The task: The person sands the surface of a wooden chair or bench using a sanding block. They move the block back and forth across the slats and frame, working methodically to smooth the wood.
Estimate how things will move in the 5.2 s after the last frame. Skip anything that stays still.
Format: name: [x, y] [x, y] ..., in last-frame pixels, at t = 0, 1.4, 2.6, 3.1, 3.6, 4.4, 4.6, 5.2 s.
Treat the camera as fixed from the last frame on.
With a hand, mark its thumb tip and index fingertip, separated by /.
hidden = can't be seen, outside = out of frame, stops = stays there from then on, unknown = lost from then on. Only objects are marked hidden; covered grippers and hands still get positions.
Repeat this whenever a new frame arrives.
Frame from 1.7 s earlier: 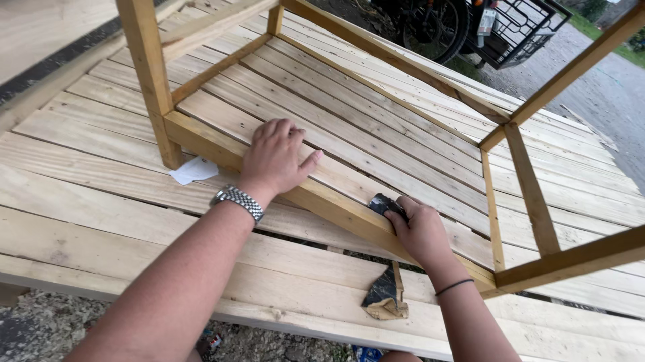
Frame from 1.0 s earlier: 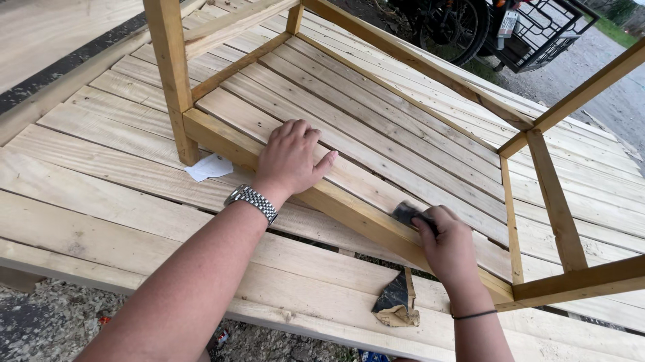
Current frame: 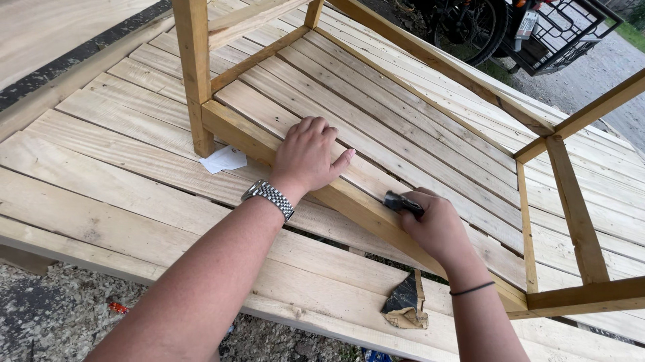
small folded dark sandpaper: [402, 204] [393, 197] [377, 185] [355, 174] [328, 158] [352, 188] [330, 169] [340, 169]
left hand: [352, 152]/[330, 137] [355, 155]/[332, 137] [315, 120]/[313, 106] [312, 134]/[309, 108] [310, 134]/[310, 107] [312, 135]/[308, 107] [311, 136]/[306, 108] [301, 114]/[303, 99]
right hand: [398, 212]/[400, 207] [378, 197]/[390, 199] [375, 192]/[386, 190] [344, 174]/[353, 174] [333, 164]/[341, 164] [347, 197]/[344, 177] [334, 180]/[329, 164] [320, 186]/[347, 153]

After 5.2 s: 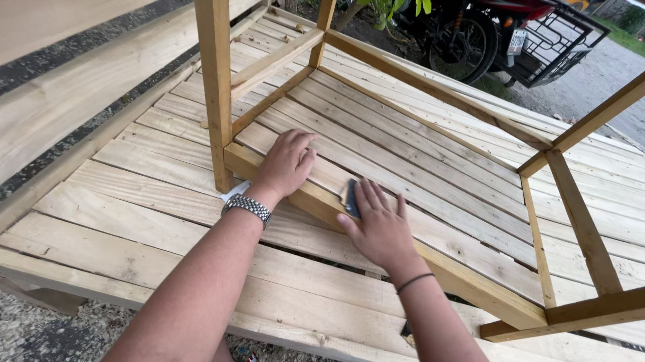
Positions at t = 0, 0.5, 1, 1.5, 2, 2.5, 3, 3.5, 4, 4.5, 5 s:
small folded dark sandpaper: [352, 198] [378, 201] [373, 188] [342, 180] [273, 137] [262, 136] [247, 118] [252, 134] [285, 162] [267, 162] [275, 171]
left hand: [313, 150]/[314, 136] [396, 236]/[377, 193] [405, 226]/[383, 188] [368, 205]/[354, 172] [318, 161]/[293, 135] [301, 157]/[283, 131] [296, 140]/[256, 113] [304, 149]/[259, 121] [316, 192]/[283, 145] [285, 183]/[263, 149] [269, 182]/[281, 166]
right hand: [335, 215]/[357, 182] [414, 205]/[438, 177] [418, 201]/[436, 179] [415, 203]/[430, 185] [414, 204]/[428, 188] [415, 204]/[423, 192] stops

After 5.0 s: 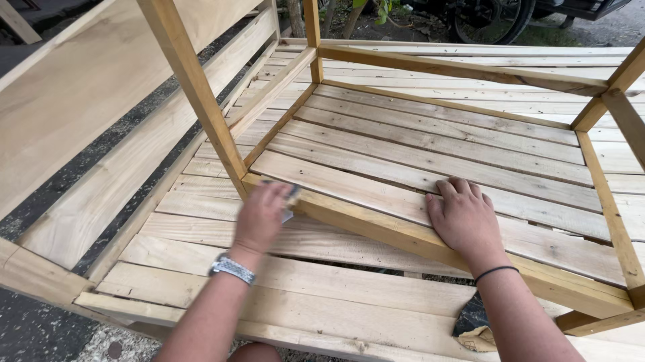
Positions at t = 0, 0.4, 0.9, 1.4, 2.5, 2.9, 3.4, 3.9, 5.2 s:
small folded dark sandpaper: [286, 191] [278, 187] [272, 188] [275, 185] [300, 191] [309, 194] [364, 213] [424, 233] [493, 255]
left hand: [283, 202]/[291, 186] [269, 197]/[278, 183] [267, 197]/[281, 184] [283, 188]/[282, 182] [282, 185]/[279, 178] [328, 201]/[322, 189] [387, 223]/[377, 208] [434, 244]/[420, 220] [519, 291]/[521, 267]
right hand: [429, 196]/[439, 183] [430, 195]/[440, 183] [429, 196]/[441, 183] [429, 197]/[442, 182] [430, 198]/[441, 183] [429, 198]/[440, 185] [439, 208]/[453, 186] [518, 195]/[508, 184] [506, 197]/[500, 195]

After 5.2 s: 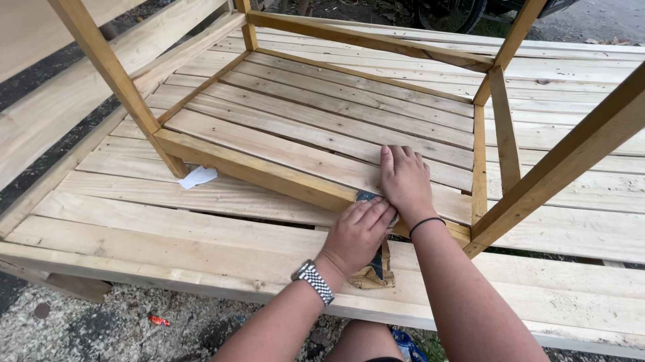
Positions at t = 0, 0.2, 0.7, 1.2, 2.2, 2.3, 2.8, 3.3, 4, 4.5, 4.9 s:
small folded dark sandpaper: [371, 201] [292, 180] [288, 183] [345, 197] [307, 176] [336, 189] [277, 170] [218, 154] [199, 146] [221, 132] [215, 100]
left hand: [388, 230]/[391, 210] [312, 194]/[315, 174] [305, 204]/[307, 181] [360, 219]/[360, 192] [326, 190]/[321, 162] [352, 207]/[349, 177] [291, 184]/[291, 158] [223, 159]/[227, 138] [195, 150]/[202, 132] [215, 138]/[224, 135] [251, 117]/[242, 111]
right hand: [384, 150]/[387, 152] [384, 150]/[386, 151] [382, 152]/[384, 155] [386, 162]/[387, 155] [403, 142]/[401, 152] stops

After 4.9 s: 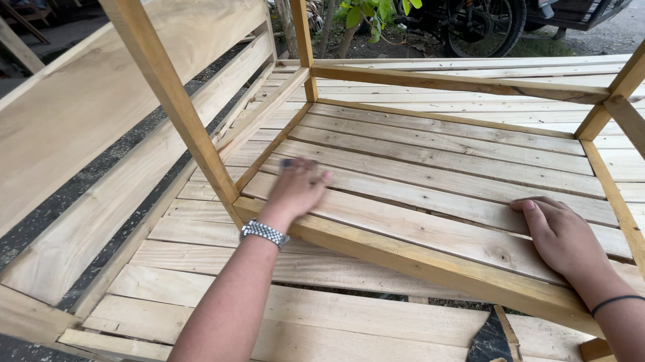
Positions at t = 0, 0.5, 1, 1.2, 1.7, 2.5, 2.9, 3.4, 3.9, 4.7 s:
small folded dark sandpaper: [293, 163] [346, 186] [353, 179] [297, 161] [300, 144] [299, 147] [306, 146] [318, 149] [334, 154] [357, 160]
left hand: [335, 179]/[317, 170] [367, 208]/[349, 182] [376, 199]/[357, 179] [347, 172]/[319, 155] [343, 155]/[316, 141] [315, 153]/[299, 141] [327, 157]/[311, 143] [333, 155]/[318, 143] [345, 162]/[328, 146] [371, 174]/[356, 156]
right hand: [527, 202]/[516, 209] [525, 203]/[515, 210] [524, 203]/[513, 209] [519, 206]/[515, 205] [512, 211]/[514, 206] [504, 212]/[518, 191] stops

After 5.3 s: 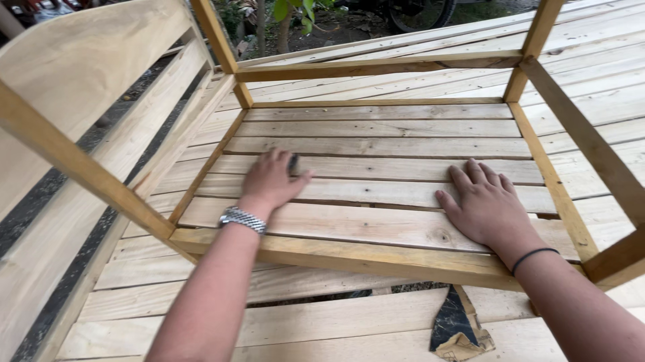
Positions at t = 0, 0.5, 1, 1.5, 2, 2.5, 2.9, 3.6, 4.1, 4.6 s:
small folded dark sandpaper: [288, 163] [291, 161] [299, 164] [300, 161] [334, 163] [367, 163] [367, 164] [408, 168] hidden hidden
left hand: [322, 174]/[295, 151] [325, 172]/[298, 149] [329, 176]/[299, 153] [344, 173]/[311, 150] [365, 174]/[335, 163] [408, 179]/[377, 155] [403, 179]/[374, 154] [343, 190]/[328, 163] unknown
right hand: [440, 191]/[456, 165] [440, 191]/[454, 165] [440, 191]/[454, 165] [441, 191]/[455, 165] [440, 191]/[454, 165] [443, 191]/[456, 166] [456, 186]/[464, 162] [365, 191]/[388, 168] [424, 177]/[442, 156] [451, 174]/[473, 154]

